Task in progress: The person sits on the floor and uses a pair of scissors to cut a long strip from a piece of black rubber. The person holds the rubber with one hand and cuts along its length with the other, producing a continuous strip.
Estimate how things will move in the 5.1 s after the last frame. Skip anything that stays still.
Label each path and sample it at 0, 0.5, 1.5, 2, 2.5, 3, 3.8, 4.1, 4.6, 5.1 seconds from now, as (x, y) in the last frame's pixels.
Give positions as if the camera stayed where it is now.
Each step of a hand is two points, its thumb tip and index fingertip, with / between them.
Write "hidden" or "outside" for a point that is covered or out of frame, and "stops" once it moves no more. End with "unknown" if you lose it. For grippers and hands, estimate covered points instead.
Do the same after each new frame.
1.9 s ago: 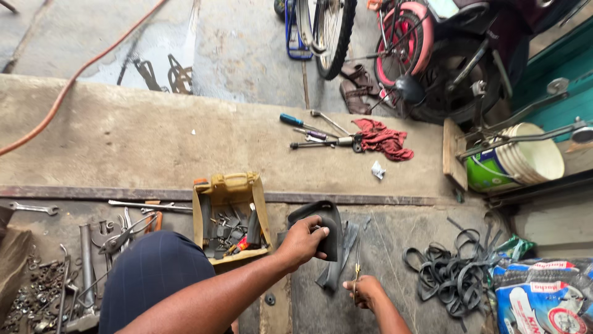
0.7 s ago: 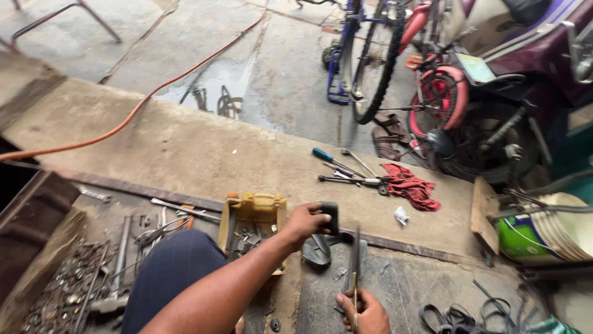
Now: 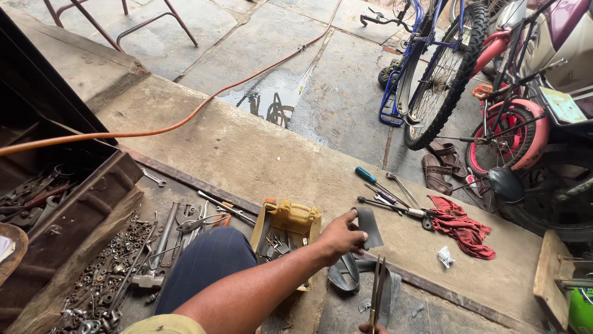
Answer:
brass-handled scissors: (374, 304) (367, 305) (374, 311) (375, 312) (374, 316) (372, 317) (370, 317) (370, 316) (371, 318) (367, 321)
long black rubber strip: (369, 228) (377, 244) (382, 261) (384, 261) (385, 259) (386, 260) (386, 263) (386, 263) (384, 263) (377, 247)
left hand: (366, 237)/(364, 213) (369, 248)/(370, 225) (375, 265)/(379, 246) (377, 268)/(383, 249) (375, 268)/(388, 247) (377, 270)/(392, 247) (375, 271)/(390, 249) (376, 271)/(391, 249) (376, 272)/(389, 253) (372, 256)/(380, 232)
right hand: (348, 320)/(363, 314) (345, 326)/(357, 317) (351, 331)/outside (352, 330)/(362, 333) (354, 332)/(371, 332) (350, 333)/outside outside (346, 333)/outside outside outside

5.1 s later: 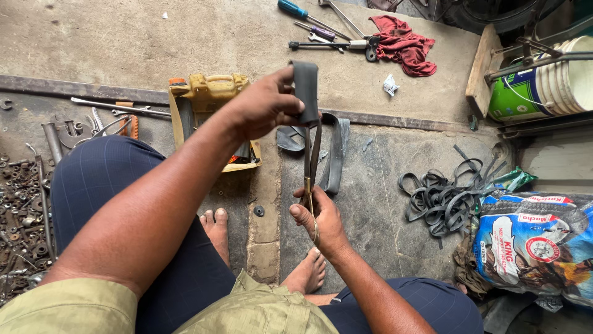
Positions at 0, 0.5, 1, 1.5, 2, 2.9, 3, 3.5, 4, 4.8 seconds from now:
brass-handled scissors: (309, 180) (318, 173) (317, 171) (315, 172) (315, 172) (315, 173) (315, 173) (315, 173) (369, 155) (333, 163)
long black rubber strip: (307, 96) (320, 115) (316, 114) (314, 113) (315, 113) (316, 112) (315, 112) (316, 112) (329, 138) (312, 151)
left hand: (302, 109)/(308, 76) (308, 130)/(328, 92) (314, 124)/(320, 91) (312, 125)/(316, 88) (313, 125)/(318, 89) (313, 124)/(318, 90) (313, 124)/(317, 89) (312, 125)/(318, 89) (320, 156)/(334, 122) (323, 142)/(328, 123)
right hand: (288, 208)/(297, 197) (294, 198)/(308, 192) (294, 198)/(307, 193) (294, 196)/(306, 195) (294, 196)/(306, 195) (294, 197)/(305, 195) (294, 197)/(305, 195) (295, 196)/(304, 196) (339, 172)/(342, 159) (314, 189)/(320, 177)

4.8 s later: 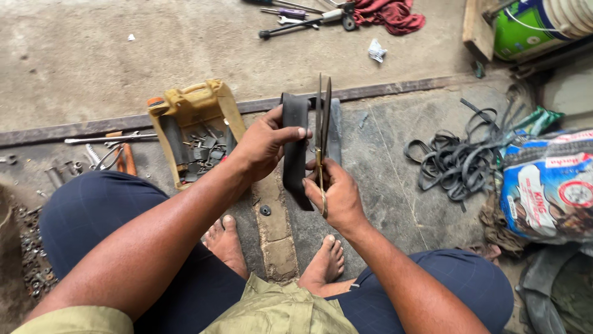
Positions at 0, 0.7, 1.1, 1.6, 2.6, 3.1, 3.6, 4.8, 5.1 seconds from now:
brass-handled scissors: (320, 151) (297, 174) (296, 174) (345, 140) (323, 151) (357, 139) (333, 144) (311, 152) (318, 164)
long black rubber strip: (295, 144) (264, 138) (267, 139) (306, 161) (300, 148) (321, 163) (315, 163) (305, 164) (299, 146)
left hand: (303, 132)/(305, 111) (253, 79)/(254, 56) (242, 75)/(258, 69) (271, 87)/(281, 97) (298, 127)/(306, 116) (316, 159)/(316, 158) (304, 165)/(301, 162) (298, 172)/(294, 168) (279, 142)/(277, 137)
right hand: (305, 182)/(309, 168) (290, 206)/(292, 192) (288, 207)/(290, 193) (322, 172)/(323, 157) (307, 184)/(310, 169) (327, 162)/(336, 146) (319, 171)/(327, 156) (309, 180)/(317, 163) (310, 178)/(318, 161)

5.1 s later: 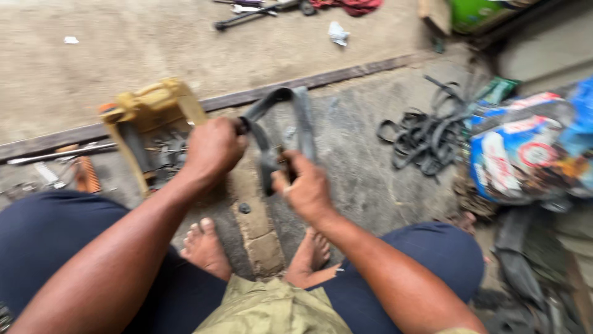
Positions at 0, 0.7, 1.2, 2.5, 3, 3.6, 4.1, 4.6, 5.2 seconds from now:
brass-handled scissors: (283, 160) (304, 128) (289, 136) (333, 117) (314, 125) (292, 148) (272, 160) stops
long black rubber strip: (261, 144) (279, 155) (276, 168) (272, 155) (281, 162) (246, 99) (246, 101) stops
left hand: (241, 141)/(239, 137) (271, 152)/(274, 150) (277, 164)/(278, 161) (270, 139)/(273, 135) (282, 154)/(283, 157) (244, 108)/(244, 89) (242, 112)/(244, 88) (243, 113)/(245, 91) (234, 103)/(241, 88)
right hand: (276, 175)/(282, 157) (291, 155)/(299, 139) (283, 160)/(289, 138) (310, 137)/(317, 129) (292, 153)/(297, 139) (275, 177)/(282, 161) (255, 193)/(269, 179) stops

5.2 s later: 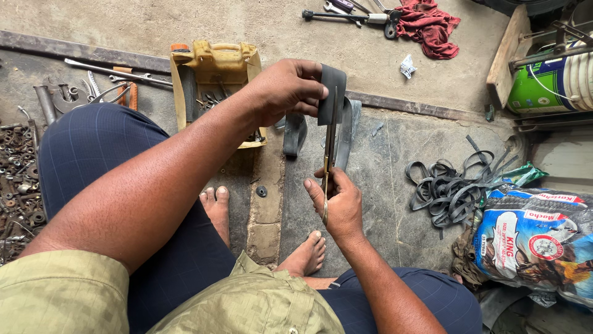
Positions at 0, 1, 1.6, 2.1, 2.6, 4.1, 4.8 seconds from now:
long black rubber strip: (332, 96) (333, 94) (333, 95) (335, 94) (334, 89) (334, 103) (340, 109)
left hand: (326, 92)/(335, 80) (323, 98)/(333, 74) (326, 101)/(336, 76) (326, 104)/(336, 78) (326, 99)/(331, 67) (327, 104)/(335, 83) (331, 115)/(342, 90)
right hand: (305, 182)/(316, 177) (305, 184)/(315, 177) (312, 179)/(316, 173) (318, 178)/(318, 172) (310, 181)/(313, 174) stops

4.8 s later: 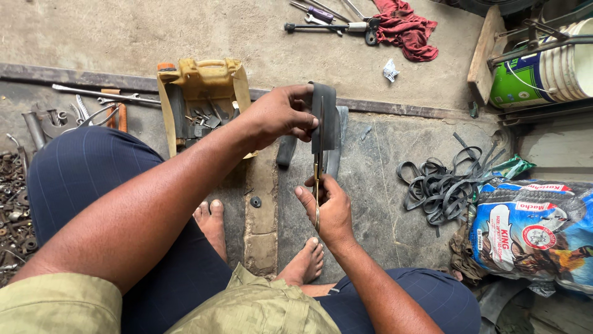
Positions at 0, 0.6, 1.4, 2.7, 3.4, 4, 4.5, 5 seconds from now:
brass-handled scissors: (317, 167) (317, 173) (316, 181) (317, 187) (319, 182) (314, 188) (311, 169) (316, 184)
long black rubber strip: (324, 117) (325, 125) (324, 127) (323, 130) (323, 125) stops
left hand: (316, 123)/(326, 98) (314, 126)/(316, 97) (315, 127)/(324, 99) (314, 123)/(320, 98) (311, 122)/(321, 94) (309, 123)/(319, 96) (298, 118)/(311, 84) (293, 120)/(307, 94)

